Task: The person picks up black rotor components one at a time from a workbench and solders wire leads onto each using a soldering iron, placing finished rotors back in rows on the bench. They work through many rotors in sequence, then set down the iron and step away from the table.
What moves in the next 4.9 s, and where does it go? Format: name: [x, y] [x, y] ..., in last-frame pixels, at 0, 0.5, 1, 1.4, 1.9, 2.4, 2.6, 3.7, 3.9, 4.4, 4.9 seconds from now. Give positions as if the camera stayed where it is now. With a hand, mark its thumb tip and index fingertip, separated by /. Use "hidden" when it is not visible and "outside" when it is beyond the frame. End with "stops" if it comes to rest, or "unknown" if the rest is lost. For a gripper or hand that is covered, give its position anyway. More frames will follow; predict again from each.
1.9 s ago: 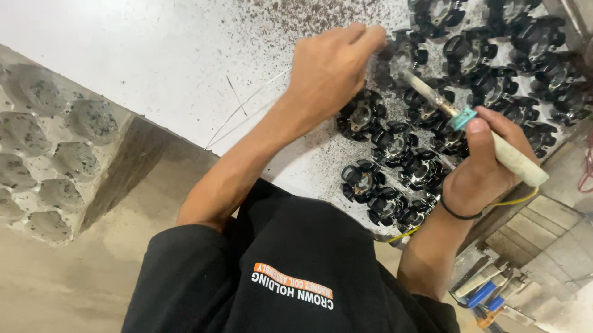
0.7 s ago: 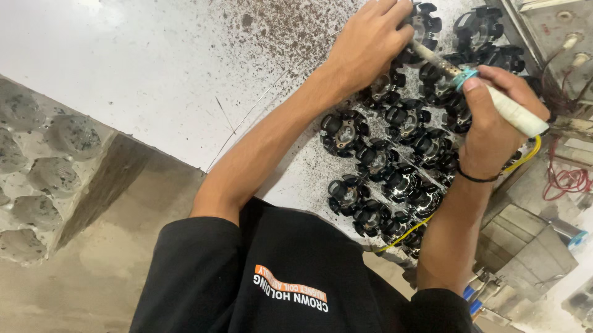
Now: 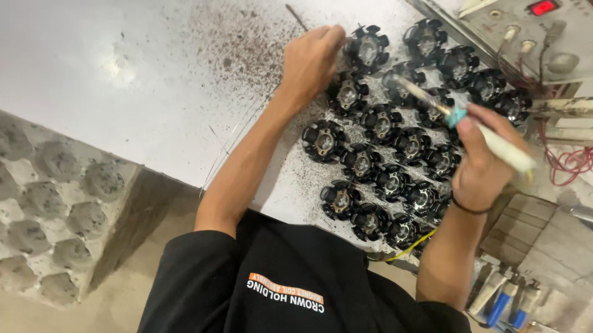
soldering iron with teal collar and yellow cord: [467, 125] [467, 332] [467, 280] stops
soldering iron with white taped handle and green cord: [492, 286] [492, 286] [492, 286] [487, 280] [429, 263] [402, 206] [382, 197] [364, 193] stops
thin silver solder wire: [236, 132] [308, 194] [382, 257] [392, 263] [418, 277] [391, 220] [337, 162] [325, 149] [326, 148] stops
left hand: [338, 45]/[339, 41] [346, 102]/[346, 107] [382, 255]/[380, 259] [391, 261]/[391, 263] [415, 271]/[419, 271] [384, 217]/[391, 215] [331, 166]/[346, 162] [316, 157]/[325, 151] stops
right hand: [465, 128]/[475, 116] outside/[471, 330] [455, 287]/[458, 279] [469, 281]/[479, 286] [411, 274]/[423, 270] [398, 225]/[394, 195] [381, 206]/[374, 187] [366, 199]/[361, 189] stops

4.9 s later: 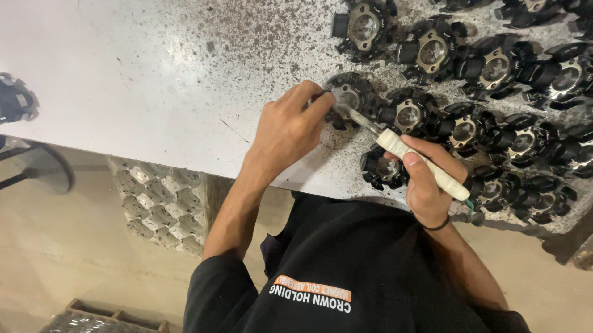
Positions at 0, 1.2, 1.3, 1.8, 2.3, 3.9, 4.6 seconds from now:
soldering iron with white taped handle and green cord: [400, 149] [421, 78] [422, 78] [420, 77] [426, 74] outside outside
thin silver solder wire: [332, 93] [346, 6] [346, 8] [347, 3] [344, 12] [268, 159] [268, 173]
left hand: [319, 111]/[329, 99] [326, 29]/[342, 22] [327, 31]/[342, 21] [336, 26]/[341, 24] [336, 28]/[344, 21] outside outside
right hand: [412, 156]/[406, 141] [434, 84]/[430, 66] [436, 83]/[431, 65] [433, 82]/[430, 65] [439, 81]/[435, 63] outside outside

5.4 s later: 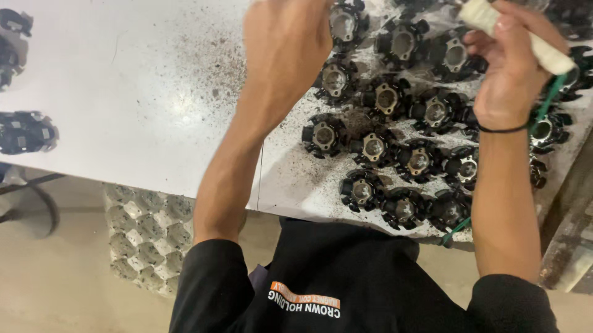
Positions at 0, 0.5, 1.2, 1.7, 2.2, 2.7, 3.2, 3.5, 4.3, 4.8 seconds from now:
soldering iron with white taped handle and green cord: [491, 20] [470, 21] [463, 23] [471, 20] [467, 22] [451, 84] [450, 82] [449, 83] [451, 82] [436, 142]
thin silver solder wire: [260, 171] [287, 172] [285, 188] [283, 190] [283, 186] [388, 38] [273, 196] [386, 41] [391, 34] [380, 88]
left hand: [326, 12]/[328, 3] outside outside outside outside [374, 42]/[384, 37] [374, 45]/[385, 41] [379, 41]/[384, 38] [383, 37]/[385, 36] [362, 97]/[373, 88]
right hand: [504, 24]/[496, 7] [480, 23]/[475, 11] [475, 24]/[469, 11] [479, 23]/[474, 10] [484, 22]/[478, 7] [458, 91]/[455, 77] [459, 84]/[455, 72] [457, 86]/[454, 74] [458, 84]/[454, 71] [445, 147]/[444, 133]

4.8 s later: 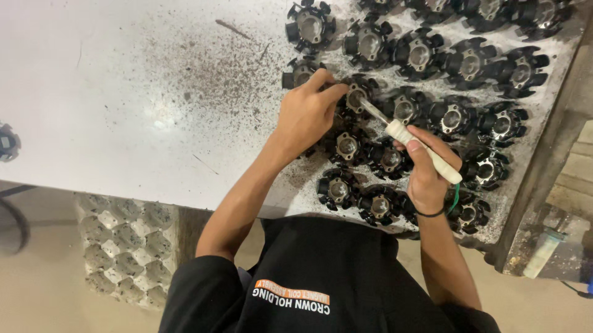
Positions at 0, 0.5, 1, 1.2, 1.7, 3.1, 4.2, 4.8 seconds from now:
soldering iron with white taped handle and green cord: [407, 139] [404, 140] [402, 142] [403, 141] [404, 140] [392, 194] [391, 199] [381, 245]
thin silver solder wire: [351, 88] [352, 92] [349, 95] [349, 96] [350, 91] [222, 219] [225, 223] [233, 219]
left hand: [334, 97]/[344, 88] [341, 105]/[345, 96] [339, 104]/[345, 99] [337, 107]/[342, 102] [339, 105]/[344, 96] [325, 165]/[334, 153] [334, 159]/[338, 151] [314, 209]/[325, 196]
right hand: [415, 143]/[413, 130] [409, 144]/[407, 131] [409, 147]/[408, 133] [411, 145]/[411, 131] [411, 144]/[410, 131] [397, 199]/[395, 187] [400, 207]/[399, 193] [388, 256]/[388, 239]

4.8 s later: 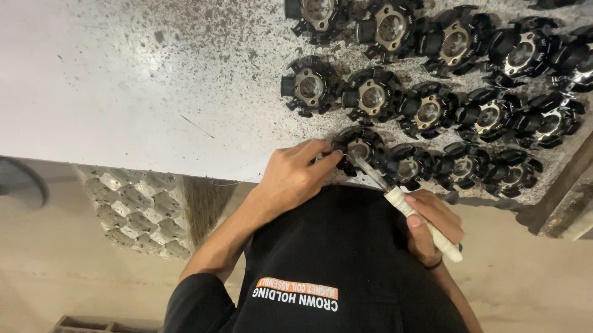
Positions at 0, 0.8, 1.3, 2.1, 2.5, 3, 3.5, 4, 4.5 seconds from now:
soldering iron with white taped handle and green cord: [405, 205] [402, 204] [400, 204] [482, 205] [439, 228] [435, 224] [435, 226] [433, 226] [442, 227]
thin silver solder wire: [232, 183] [261, 179] [266, 183] [288, 183] [299, 183] [304, 181] stops
left hand: [326, 167]/[340, 153] [334, 171]/[344, 154] [332, 170]/[342, 155] [349, 179]/[365, 166] [371, 181]/[387, 167] [378, 182]/[389, 170] [377, 180]/[388, 168] stops
right hand: [412, 218]/[413, 199] [409, 217]/[411, 199] [412, 216]/[412, 198] [502, 225]/[485, 203] [446, 235]/[457, 225] [440, 229]/[446, 218] [442, 229]/[444, 217] [439, 230]/[442, 221] [449, 234]/[456, 228]

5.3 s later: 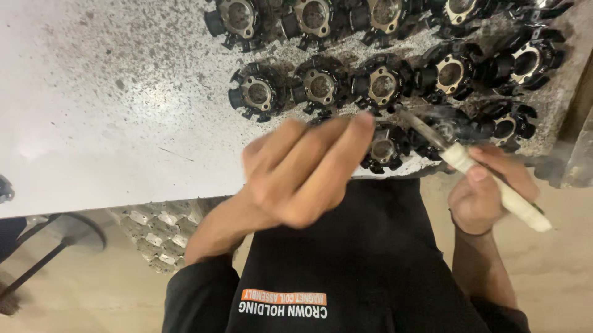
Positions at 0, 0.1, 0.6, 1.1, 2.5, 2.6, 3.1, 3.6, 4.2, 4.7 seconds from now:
soldering iron with white taped handle and green cord: [469, 166] [454, 153] [438, 147] [438, 148] [470, 88] [460, 71] [452, 70] [455, 68] [462, 64] [516, 42]
thin silver solder wire: [333, 134] [339, 126] [376, 86] [374, 85] hidden hidden [374, 7] [375, 6] [376, 3] [373, 1]
left hand: [343, 136]/[353, 123] [347, 103]/[371, 72] [355, 105]/[364, 90] [355, 104]/[366, 87] [338, 65]/[359, 32] [347, 22]/outside [351, 31]/[361, 18] [353, 30]/[363, 15] [355, 28]/[365, 17] [360, 13]/outside
right hand: [486, 172]/[509, 164] [465, 161]/[489, 151] [440, 152]/[460, 147] [443, 152]/[466, 140] [486, 91]/[494, 76] [468, 76]/[470, 60] [455, 72]/[461, 59] [460, 69]/[468, 55] [464, 72]/[491, 53] [522, 45]/[530, 24]

